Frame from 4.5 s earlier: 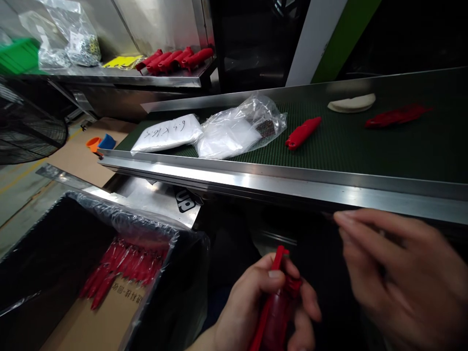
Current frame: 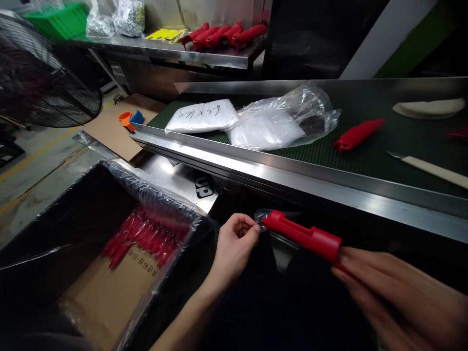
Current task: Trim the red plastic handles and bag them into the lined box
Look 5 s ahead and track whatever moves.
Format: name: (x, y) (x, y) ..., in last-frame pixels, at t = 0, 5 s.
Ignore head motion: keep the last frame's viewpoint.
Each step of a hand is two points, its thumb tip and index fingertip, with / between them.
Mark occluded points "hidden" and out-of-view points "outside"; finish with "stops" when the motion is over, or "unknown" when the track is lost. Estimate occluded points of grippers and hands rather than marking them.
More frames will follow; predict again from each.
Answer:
red plastic handle: (359, 135) (310, 175)
left hand: (259, 224)/(254, 227) (313, 193)/(340, 128)

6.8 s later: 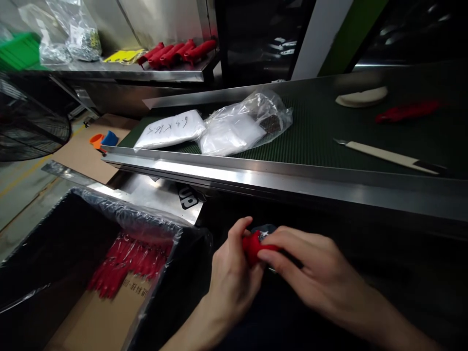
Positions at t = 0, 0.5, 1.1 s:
red plastic handle: (254, 248) (270, 244) (257, 232)
small clear plastic bag: (265, 238) (258, 245) (236, 225)
left hand: (254, 253)/(245, 219) (244, 226)/(244, 231) (248, 247)/(250, 246)
right hand: (273, 251)/(266, 254) (310, 288)/(288, 270) (283, 260)/(275, 248)

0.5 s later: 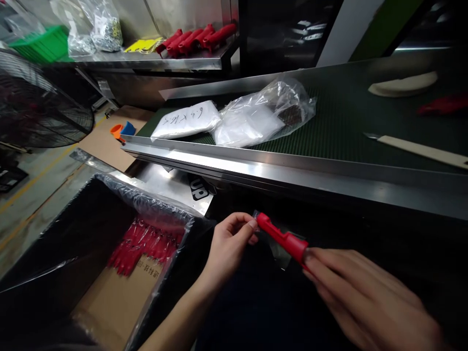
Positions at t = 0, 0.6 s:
red plastic handle: (284, 239) (270, 226)
small clear plastic bag: (271, 239) (248, 218)
left hand: (257, 219)/(256, 224) (259, 240)/(262, 240)
right hand: (325, 286)/(304, 266) (297, 256)/(290, 243)

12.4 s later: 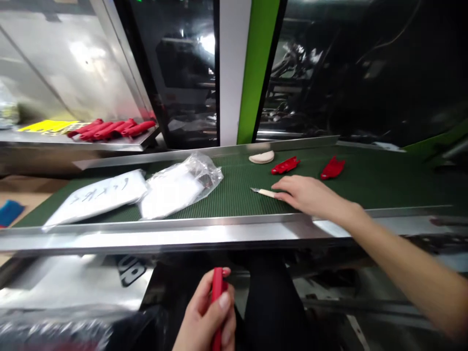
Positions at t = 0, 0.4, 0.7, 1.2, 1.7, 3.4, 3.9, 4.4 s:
red plastic handle: hidden outside outside outside outside outside (211, 345) (208, 336)
cream-handled trimming knife: (276, 195) (290, 204) (269, 284) (264, 290) (264, 293) (272, 344) (269, 347) (265, 350)
right hand: (274, 196)/(274, 196) (285, 212)/(273, 199) (262, 291)/(242, 267) (266, 303)/(240, 287) (268, 311)/(239, 297) outside unknown

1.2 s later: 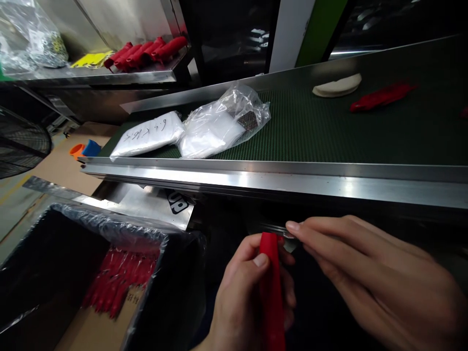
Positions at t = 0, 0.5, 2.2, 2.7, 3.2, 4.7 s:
red plastic handle: (272, 294) (271, 298) (259, 288) (252, 270) (249, 263) (261, 295)
cream-handled trimming knife: (325, 239) (327, 242) (327, 290) (322, 292) (317, 294) (339, 250)
left hand: (263, 252)/(286, 252) (262, 255)/(285, 259) (252, 236)/(268, 227) (247, 225)/(263, 218) (242, 218)/(256, 209) (279, 284)/(282, 270)
right hand: (322, 252)/(291, 229) (325, 260)/(291, 239) (321, 305)/(286, 292) unknown

